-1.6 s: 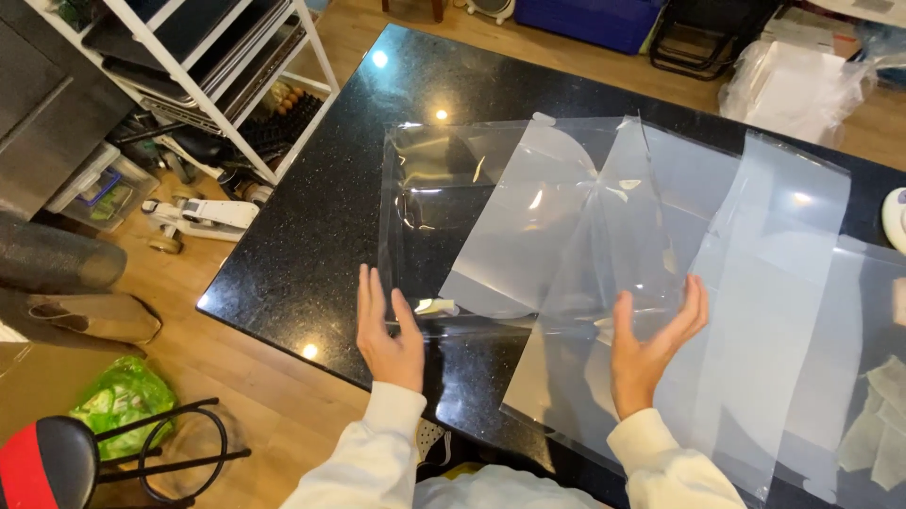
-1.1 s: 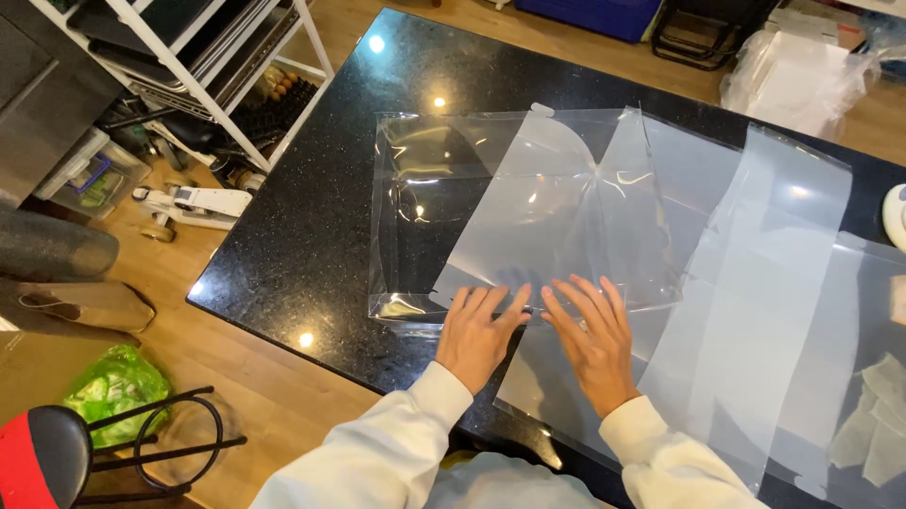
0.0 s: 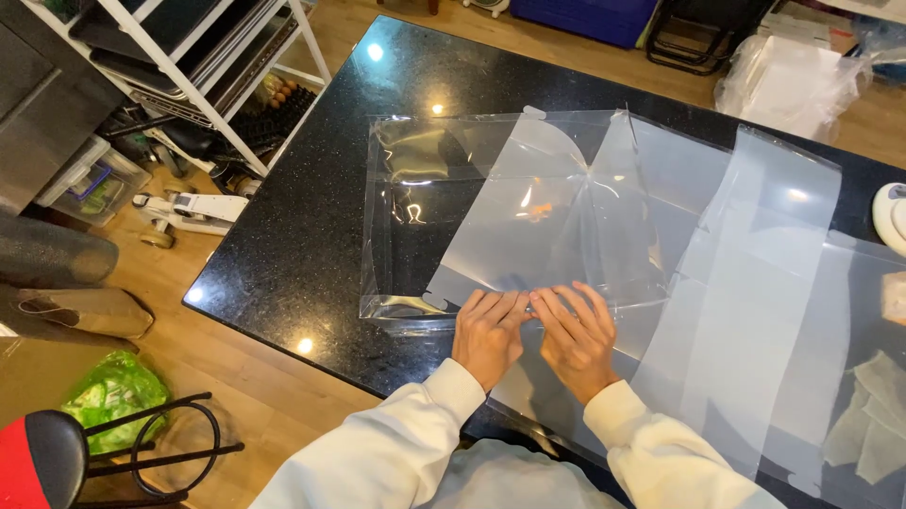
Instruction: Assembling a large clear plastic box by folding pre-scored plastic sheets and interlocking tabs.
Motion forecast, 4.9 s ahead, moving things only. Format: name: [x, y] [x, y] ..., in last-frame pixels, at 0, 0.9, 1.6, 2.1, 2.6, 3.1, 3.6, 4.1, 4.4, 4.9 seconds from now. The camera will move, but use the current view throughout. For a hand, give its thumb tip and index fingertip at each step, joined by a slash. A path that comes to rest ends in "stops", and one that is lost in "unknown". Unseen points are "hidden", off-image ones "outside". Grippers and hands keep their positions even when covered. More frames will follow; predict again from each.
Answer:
clear plastic box: [510, 219] [513, 237] [457, 227] [464, 231] [466, 230] [478, 234] [489, 225] [498, 220] stops
left hand: [519, 309]/[532, 295] [523, 302]/[530, 299] [408, 267]/[421, 263] [582, 317]/[576, 323] [607, 318]/[588, 333] [600, 322]/[596, 345] [596, 320]/[599, 341] [597, 321]/[594, 320] stops
right hand: [553, 310]/[532, 297] [628, 255]/[644, 228] [652, 283]/[646, 261] [589, 293]/[582, 303] [590, 303]/[582, 241] [598, 301]/[592, 258] [602, 301]/[595, 259] [606, 301]/[596, 261] stops

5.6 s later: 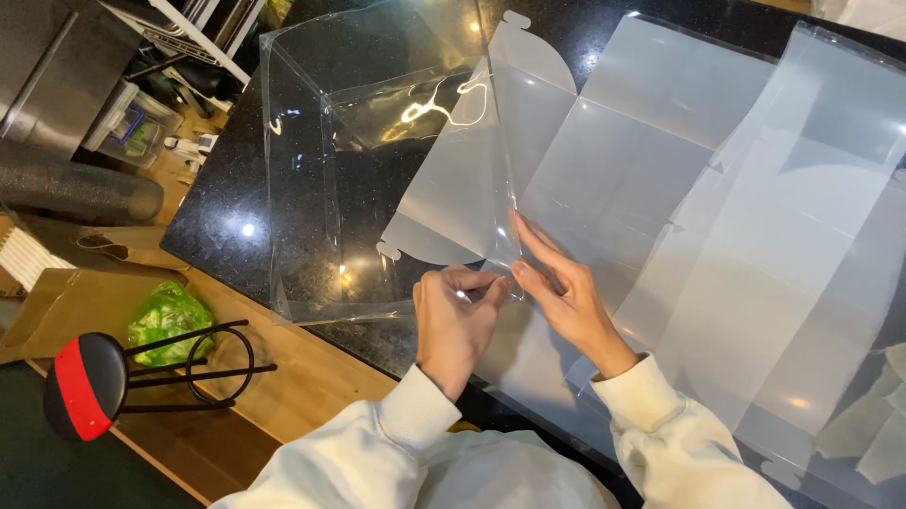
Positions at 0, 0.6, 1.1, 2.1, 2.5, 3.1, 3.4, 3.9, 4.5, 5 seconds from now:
clear plastic box: [385, 163] [388, 163] [385, 162] [377, 166] [379, 166] [377, 167] [402, 148] [501, 182] [439, 211] [443, 203]
left hand: [505, 284]/[505, 279] [505, 285]/[507, 282] [519, 290]/[502, 275] [496, 300]/[491, 290] [509, 289]/[503, 311] [389, 324]/[320, 296] [329, 254]/[274, 225] [367, 134]/[367, 130] [372, 313]/[327, 265] [369, 282]/[331, 226]
right hand: [515, 267]/[514, 217] [517, 267]/[513, 217] [515, 265]/[513, 217] [505, 267]/[506, 220] [512, 267]/[511, 220] [486, 240]/[488, 236] [469, 266]/[493, 288] [373, 285]/[375, 273] [370, 311]/[362, 296] [371, 279]/[365, 262]

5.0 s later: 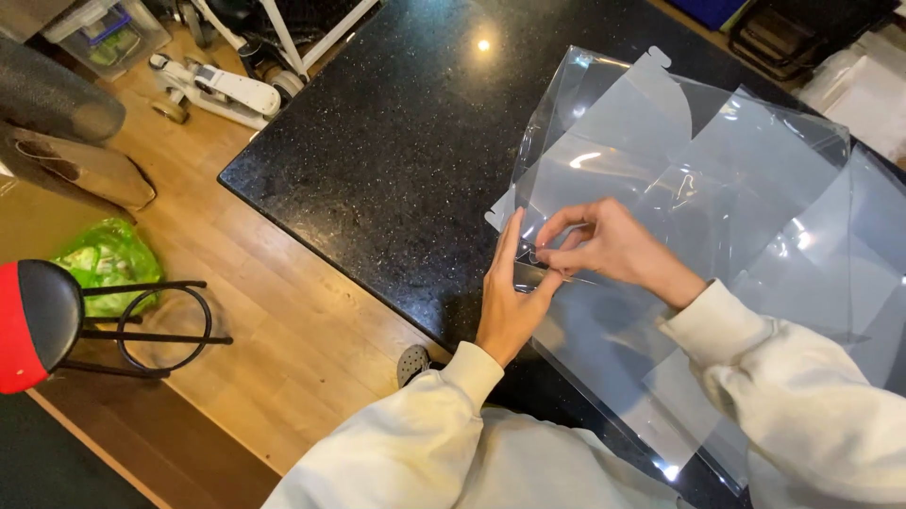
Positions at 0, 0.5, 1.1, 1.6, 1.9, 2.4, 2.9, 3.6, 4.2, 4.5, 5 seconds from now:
right hand: [546, 267]/[537, 249] [536, 257]/[545, 245] [551, 260]/[542, 253] [543, 261]/[534, 255] [547, 264]/[535, 245] [540, 261]/[541, 249] [550, 264]/[545, 255] [545, 264]/[544, 259] [540, 267]/[529, 256] [546, 266]/[543, 245] [548, 247]/[538, 265]

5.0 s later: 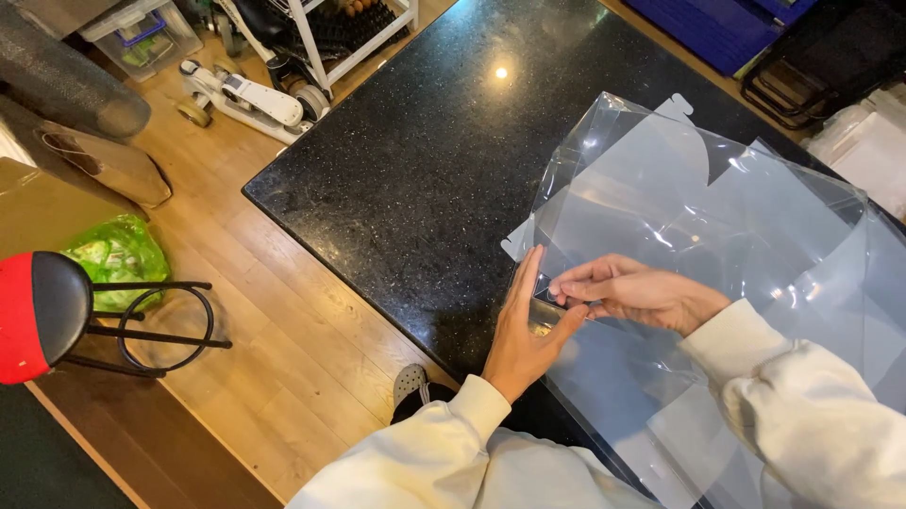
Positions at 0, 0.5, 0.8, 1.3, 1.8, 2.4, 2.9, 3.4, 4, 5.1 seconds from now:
left hand: [584, 310]/[541, 247] [585, 312]/[541, 248] [583, 311]/[542, 246] [558, 296]/[542, 246] [553, 297]/[544, 245] [552, 298]/[542, 250] [555, 305]/[540, 253] [562, 313]/[538, 252] [563, 312]/[538, 249] [576, 322]/[539, 256]
right hand: [561, 284]/[550, 301] [556, 288]/[561, 304] [555, 292]/[557, 306] [552, 293]/[548, 305] [557, 292]/[552, 295] [559, 303]/[549, 293] [562, 297]/[545, 286] [556, 303]/[546, 282] [558, 298]/[558, 294] [552, 306]/[549, 293]

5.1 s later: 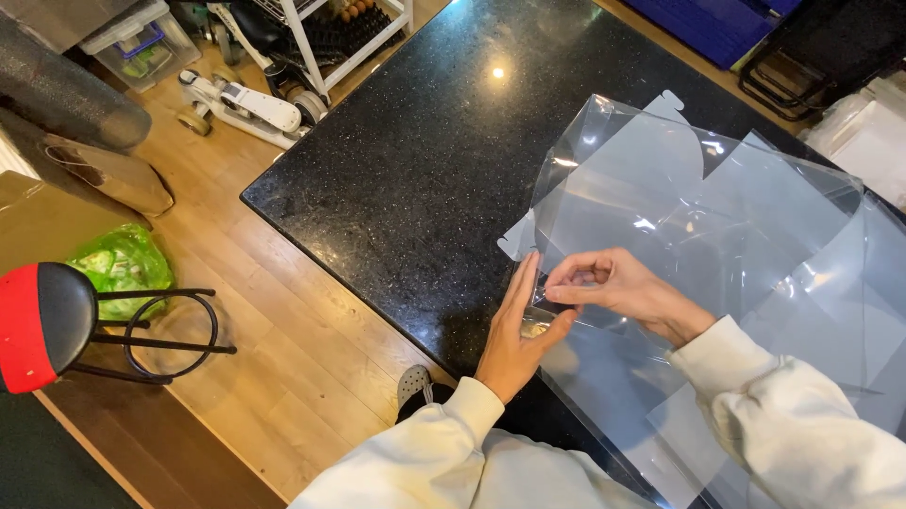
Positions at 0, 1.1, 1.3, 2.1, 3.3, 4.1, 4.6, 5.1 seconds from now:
clear plastic box: [694, 252] [700, 255] [701, 259] [706, 253] [723, 229] [764, 231] [774, 232] [727, 228]
left hand: [573, 316]/[535, 252] [577, 322]/[542, 257] [575, 325]/[541, 259] [574, 303]/[547, 251] [831, 389]/[823, 371] [815, 356]/[804, 362] [810, 369]/[802, 369] [788, 377]/[788, 382]
right hand: [549, 301]/[546, 288] [554, 311]/[559, 308] [553, 308]/[556, 307] [557, 294]/[553, 290] [841, 372]/[829, 377] [894, 369]/[888, 375] [871, 385]/[876, 378] [826, 385]/[841, 384]

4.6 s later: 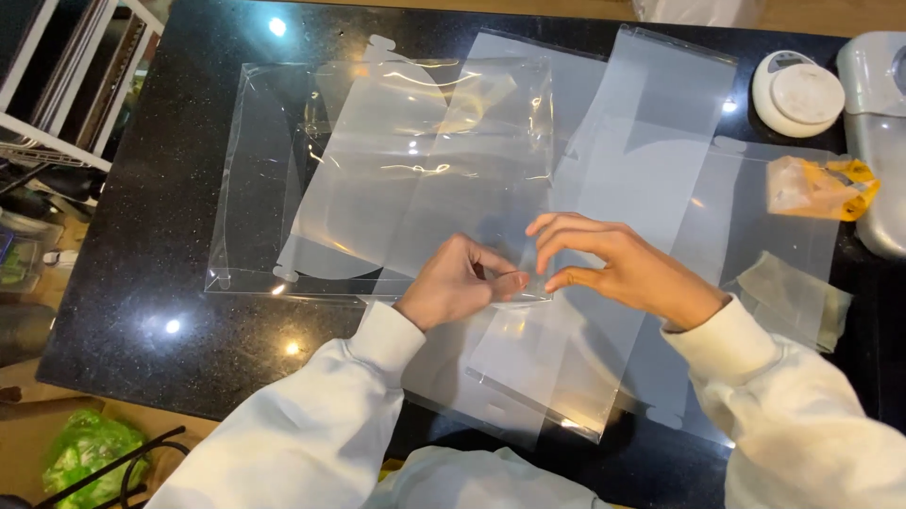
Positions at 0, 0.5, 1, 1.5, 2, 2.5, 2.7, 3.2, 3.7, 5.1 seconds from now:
clear plastic box: [389, 184] [372, 195] [361, 202] [349, 207] [346, 214] [357, 213] [363, 206] [370, 243] [380, 248] [415, 240]
left hand: [523, 284]/[524, 284] [508, 302]/[515, 305] [500, 308]/[511, 316] [488, 301]/[501, 310] [490, 302]/[467, 320] [203, 219]/[225, 203] [212, 228]/[228, 203] [215, 272]/[239, 251] [228, 160]/[231, 136] [309, 173]/[296, 118]
right hand: [542, 284]/[539, 276] [518, 301]/[522, 296] [509, 312]/[512, 308] [493, 296]/[523, 225] [481, 298]/[531, 225] [499, 232]/[533, 201] [496, 234]/[535, 195] [530, 244]/[538, 207] [496, 137]/[523, 112] [520, 143]/[515, 111]

